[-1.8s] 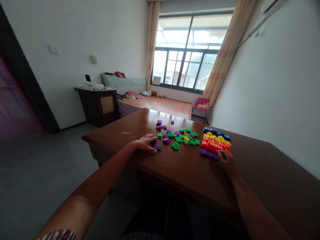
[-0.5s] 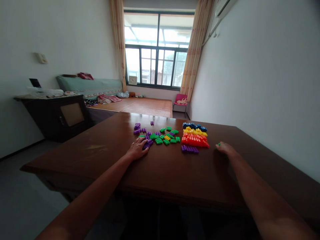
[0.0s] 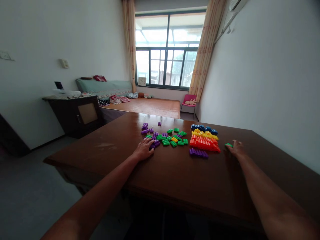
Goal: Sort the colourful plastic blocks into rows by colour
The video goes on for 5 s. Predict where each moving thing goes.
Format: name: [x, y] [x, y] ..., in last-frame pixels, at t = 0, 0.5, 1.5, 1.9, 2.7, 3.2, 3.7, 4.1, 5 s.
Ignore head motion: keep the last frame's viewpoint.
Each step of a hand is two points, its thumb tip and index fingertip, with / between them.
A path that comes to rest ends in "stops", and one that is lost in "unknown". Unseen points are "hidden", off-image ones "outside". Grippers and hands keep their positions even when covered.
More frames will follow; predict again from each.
green plastic block: [170, 131] [170, 131] [214, 129] [235, 146] [231, 145] stops
right hand: [226, 145]/[232, 142] [194, 133]/[193, 128] [210, 126]/[209, 124] [237, 141]/[238, 142] [207, 136]/[205, 133] [161, 140]/[162, 139] [157, 139]/[157, 136] [161, 135]/[162, 133] unknown

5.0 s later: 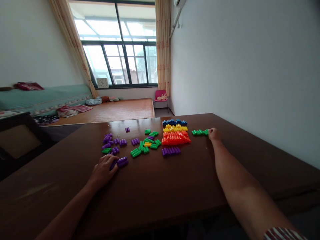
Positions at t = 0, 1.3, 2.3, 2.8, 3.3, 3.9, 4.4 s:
green plastic block: [135, 153] [135, 153] [167, 127] hidden hidden [193, 140] [193, 140]

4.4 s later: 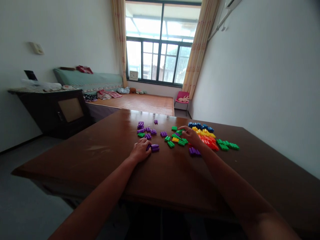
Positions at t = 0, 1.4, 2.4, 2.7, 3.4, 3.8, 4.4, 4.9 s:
green plastic block: [180, 133] [228, 148] stops
green plastic block: hidden [184, 140] [235, 148] stops
green plastic block: hidden hidden hidden hidden hidden hidden [156, 137] [235, 133]
right hand: [182, 132]/[179, 130] [182, 141]/[181, 139] [232, 146]/[239, 151] [233, 140]/[237, 137] [172, 137]/[173, 136] [174, 139]/[173, 136] [160, 137]/[161, 135] [235, 135]/[240, 136]

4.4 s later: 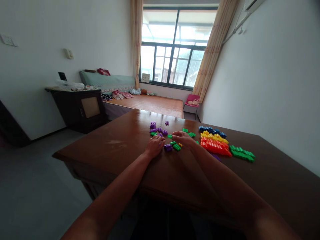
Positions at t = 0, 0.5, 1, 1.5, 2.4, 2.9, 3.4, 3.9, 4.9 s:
green plastic block: [170, 137] [251, 140] [257, 159] stops
green plastic block: [192, 135] [192, 135] [192, 135] [192, 135] [193, 131] [241, 150] hidden hidden hidden
green plastic block: [185, 131] [185, 131] [185, 131] [185, 131] [185, 131] [185, 131] [185, 131] [185, 131] [177, 132]
right hand: [174, 137]/[174, 135] [251, 143]/[257, 144] [256, 158]/[260, 161] [230, 144]/[228, 141] [194, 133]/[192, 129] [238, 151]/[241, 150] [231, 141]/[231, 138] [191, 134]/[189, 131] [177, 134]/[175, 132]

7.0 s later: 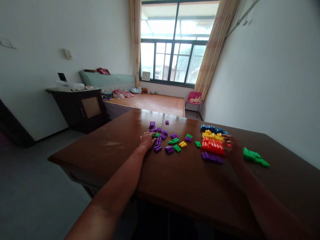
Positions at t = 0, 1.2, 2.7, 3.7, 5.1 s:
green plastic block: [156, 135] [151, 132] [246, 145] hidden hidden
green plastic block: [175, 141] [270, 154] hidden hidden hidden
left hand: [156, 139]/[156, 135] [151, 135]/[151, 130] [172, 132]/[172, 131] [158, 137]/[159, 137] [158, 138]/[160, 138]
right hand: [223, 141]/[220, 137] [265, 154]/[265, 151] [244, 144]/[247, 147] [182, 147]/[181, 143] [190, 135]/[189, 132]

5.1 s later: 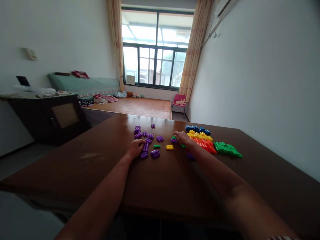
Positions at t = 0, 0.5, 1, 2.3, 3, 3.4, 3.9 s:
green plastic block: [183, 145] [183, 145] [183, 145] hidden [220, 136] [218, 141] hidden

